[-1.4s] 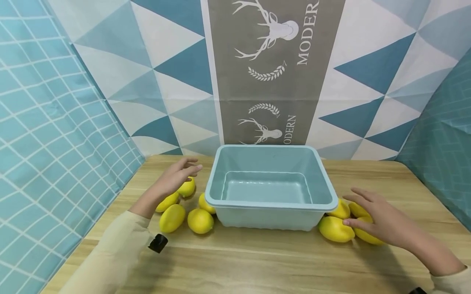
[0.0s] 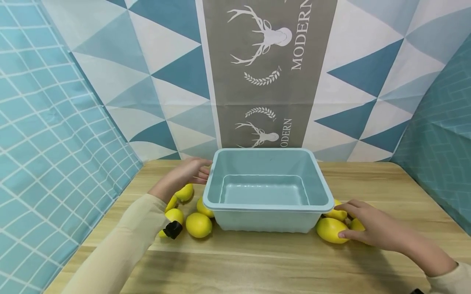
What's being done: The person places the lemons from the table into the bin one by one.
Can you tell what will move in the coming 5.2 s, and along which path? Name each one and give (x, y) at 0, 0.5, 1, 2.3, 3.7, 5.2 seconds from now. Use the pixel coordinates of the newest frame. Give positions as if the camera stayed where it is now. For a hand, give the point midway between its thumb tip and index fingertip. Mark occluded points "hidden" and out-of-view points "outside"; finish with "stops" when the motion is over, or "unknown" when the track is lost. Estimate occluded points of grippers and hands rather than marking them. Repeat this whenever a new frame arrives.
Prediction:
yellow lemon: (332, 230) (332, 230) (332, 230) (332, 236) (332, 244) (315, 259)
left hand: (206, 164) (209, 165) (209, 167) (210, 169) stops
right hand: (334, 226) (330, 230) (326, 229) (324, 242) (325, 251) (308, 268)

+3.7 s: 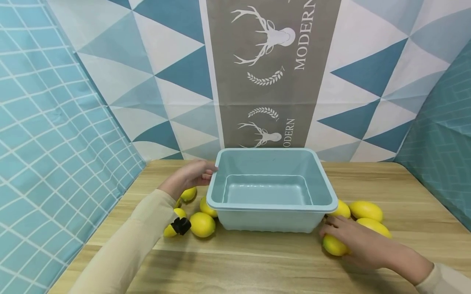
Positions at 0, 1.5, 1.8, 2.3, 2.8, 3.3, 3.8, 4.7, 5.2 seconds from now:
yellow lemon: (336, 244) (319, 259) (317, 253) (320, 233) (320, 214) (312, 195) (302, 181) (286, 165) (275, 166)
right hand: (329, 251) (312, 268) (309, 263) (312, 243) (312, 224) (304, 204) (294, 189) (280, 171) (270, 172)

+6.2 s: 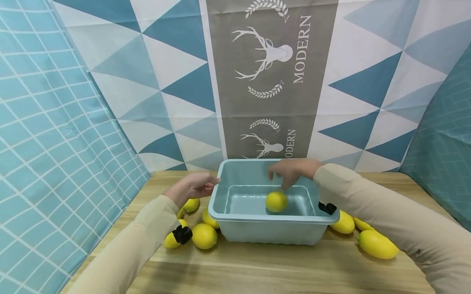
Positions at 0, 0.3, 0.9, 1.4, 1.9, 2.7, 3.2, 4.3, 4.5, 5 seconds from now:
right hand: (274, 186) (279, 184) (293, 185) (306, 181) (326, 179) (347, 204) (354, 230) (363, 255) (363, 257) (366, 261)

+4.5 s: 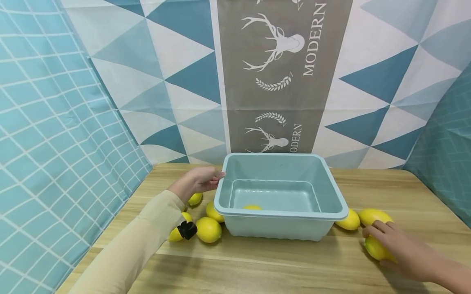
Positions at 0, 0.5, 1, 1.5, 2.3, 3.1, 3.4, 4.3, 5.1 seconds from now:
yellow lemon: (379, 247) (382, 250) (380, 256) (382, 251) (380, 231) (382, 205) (381, 199) (372, 186) (360, 180)
right hand: (370, 255) (373, 258) (373, 262) (378, 258) (378, 238) (378, 214) (375, 208) (365, 195) (350, 188)

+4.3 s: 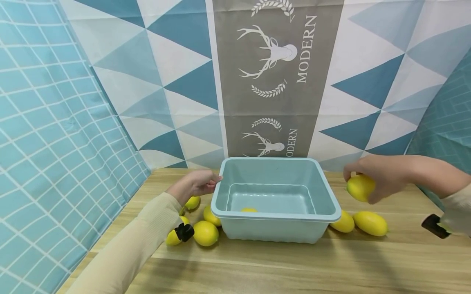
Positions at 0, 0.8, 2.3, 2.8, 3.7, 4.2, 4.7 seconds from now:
yellow lemon: (361, 188) (349, 181) (312, 186) (303, 185) (287, 184) (299, 212) (299, 212)
right hand: (357, 197) (341, 190) (304, 191) (295, 190) (279, 188) (283, 182) (302, 179)

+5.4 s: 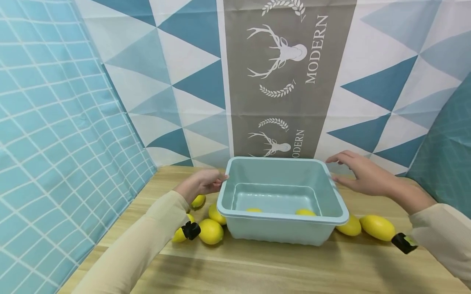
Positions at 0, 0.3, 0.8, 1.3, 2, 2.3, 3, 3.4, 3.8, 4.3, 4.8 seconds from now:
yellow lemon: (378, 227) (378, 227) (378, 227) (378, 227) (378, 227) (378, 227) (375, 226) (373, 227) (376, 227) (375, 223) (369, 216)
right hand: (328, 173) (339, 176) (353, 188) (367, 203) (367, 226) (364, 228) (367, 230) (368, 231) (371, 231) (370, 228) (366, 220)

